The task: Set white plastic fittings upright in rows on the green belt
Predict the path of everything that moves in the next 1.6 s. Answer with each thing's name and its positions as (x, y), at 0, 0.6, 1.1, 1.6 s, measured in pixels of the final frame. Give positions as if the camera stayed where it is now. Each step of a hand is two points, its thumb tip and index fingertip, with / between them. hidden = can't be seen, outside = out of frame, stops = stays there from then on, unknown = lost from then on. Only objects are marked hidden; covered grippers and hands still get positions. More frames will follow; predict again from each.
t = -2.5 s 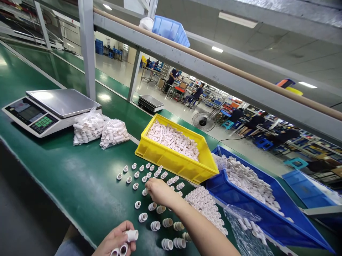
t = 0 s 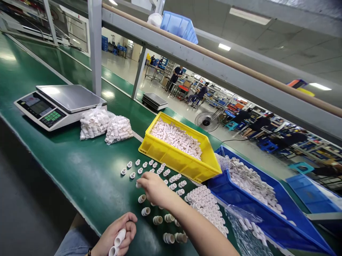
white plastic fitting: (120, 237) (121, 236) (122, 234) (150, 172)
left hand: (131, 214)/(136, 222) (132, 213)/(135, 221) (126, 209)/(129, 224) (127, 207)/(136, 219)
right hand: (144, 190)/(138, 189) (143, 181)/(142, 182) (122, 239)/(126, 226) (153, 173)/(154, 175)

